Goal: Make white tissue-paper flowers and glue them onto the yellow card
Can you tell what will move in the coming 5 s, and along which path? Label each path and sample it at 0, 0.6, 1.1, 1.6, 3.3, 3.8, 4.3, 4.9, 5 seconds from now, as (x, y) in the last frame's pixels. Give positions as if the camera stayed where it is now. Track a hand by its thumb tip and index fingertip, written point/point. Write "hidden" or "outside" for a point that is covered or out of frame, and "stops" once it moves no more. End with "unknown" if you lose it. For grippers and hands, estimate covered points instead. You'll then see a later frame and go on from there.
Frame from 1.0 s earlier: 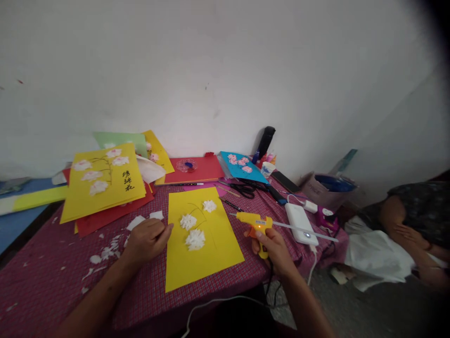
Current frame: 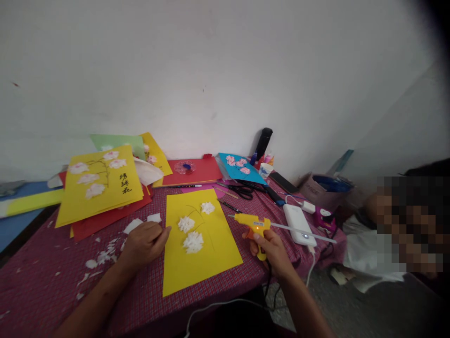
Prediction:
yellow hot glue gun: (255, 225) (255, 225) (255, 224) (247, 223) hidden (239, 200) (239, 196) (237, 201) (237, 201)
right hand: (254, 232)/(246, 237) (253, 233)/(247, 237) (253, 234)/(252, 241) (250, 240)/(247, 225) unknown

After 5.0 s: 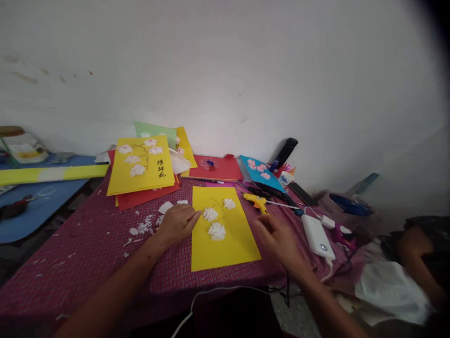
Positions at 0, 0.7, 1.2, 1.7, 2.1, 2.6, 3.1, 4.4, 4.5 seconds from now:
left hand: (198, 213)/(191, 222) (171, 208)/(168, 195) (162, 211)/(164, 204) (182, 202)/(183, 205) (178, 202)/(179, 203) (183, 209)/(182, 208) (181, 207)/(182, 210) stops
right hand: (258, 218)/(256, 219) (253, 235)/(250, 236) stops

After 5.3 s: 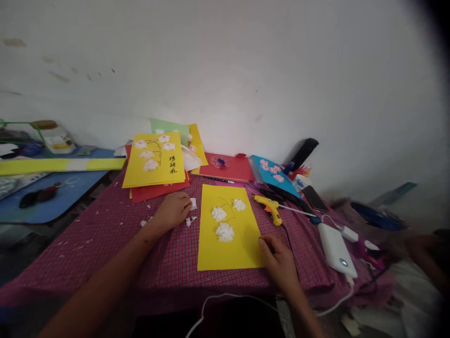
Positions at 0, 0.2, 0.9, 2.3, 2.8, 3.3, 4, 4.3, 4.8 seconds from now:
right hand: (261, 241)/(258, 241) (261, 242)/(258, 241) (292, 206)/(287, 206) (275, 209)/(274, 209) (273, 203)/(275, 206) (271, 206)/(276, 209) (267, 199)/(271, 203) (237, 186)/(238, 185) (223, 182)/(225, 177)

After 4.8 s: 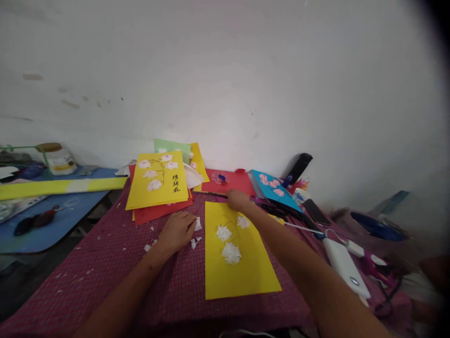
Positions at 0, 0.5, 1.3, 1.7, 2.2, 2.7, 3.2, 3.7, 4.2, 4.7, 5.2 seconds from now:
black brush pen: (217, 194) (254, 230) (257, 212) (251, 212) (244, 213) (244, 213) (246, 210) (248, 211) (236, 217) (239, 214) (235, 217)
small white tissue-paper piece: hidden (181, 226) (198, 199) (200, 207) (202, 209) (203, 210) (203, 211) (194, 201) stops
left hand: (195, 222)/(197, 223) (220, 244)/(222, 241) (203, 199)/(198, 211) (201, 208)/(195, 218) (204, 210)/(197, 221) (205, 211)/(198, 222) (206, 211)/(201, 220) (197, 201)/(198, 208) (198, 203)/(200, 205) stops
right hand: (226, 198)/(227, 193) (237, 241)/(239, 239) (250, 209)/(246, 213) unknown

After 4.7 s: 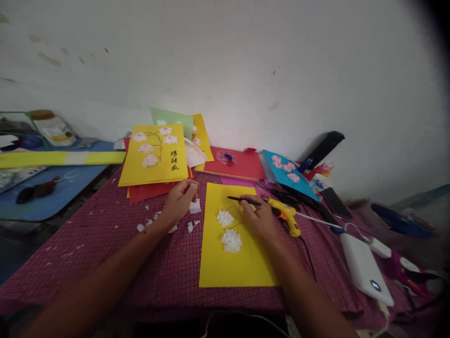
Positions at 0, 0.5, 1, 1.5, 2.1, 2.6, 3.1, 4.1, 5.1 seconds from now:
black brush pen: (244, 200) (238, 204) (241, 203) (250, 201) (254, 198) (255, 198) (256, 198) (263, 194) (263, 196)
small white tissue-paper piece: (194, 184) (195, 185) (205, 197) (205, 200) stops
left hand: (197, 185)/(198, 187) (198, 186)/(200, 188) (205, 200)/(208, 200) (205, 203)/(209, 202) (207, 203)/(211, 201) stops
right hand: (243, 202)/(240, 198) (237, 208)/(232, 201) (239, 205)/(235, 201) (247, 200)/(244, 201) (252, 197)/(248, 199) (254, 196)/(250, 198) (257, 194)/(254, 199) (261, 196)/(262, 193) (259, 200)/(261, 196)

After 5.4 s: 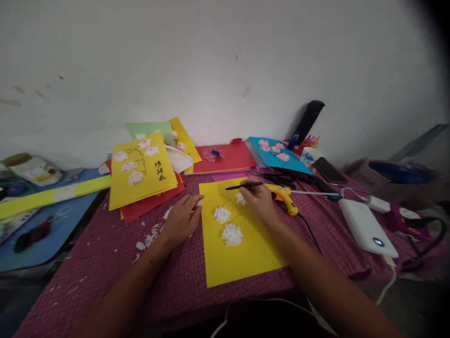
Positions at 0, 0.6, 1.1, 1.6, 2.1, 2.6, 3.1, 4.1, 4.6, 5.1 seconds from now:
black brush pen: (244, 186) (237, 191) (235, 194) (233, 194) (233, 194) (230, 197) (231, 196) (245, 185) (245, 186) (237, 191)
left hand: (199, 207)/(204, 198) (202, 206)/(206, 203) (201, 207)/(205, 203) (204, 207)/(203, 208) (202, 207)/(204, 206) (202, 207)/(204, 207) (202, 207)/(204, 207) (202, 208)/(203, 208) (201, 208)/(202, 211) (198, 206)/(201, 207)
right hand: (242, 190)/(242, 186) (236, 194)/(233, 192) (235, 197)/(230, 193) (234, 197)/(229, 193) (234, 197)/(228, 192) (232, 201)/(226, 196) (234, 197)/(229, 194) (245, 186)/(244, 185) (245, 186)/(244, 190) (237, 194)/(233, 191)

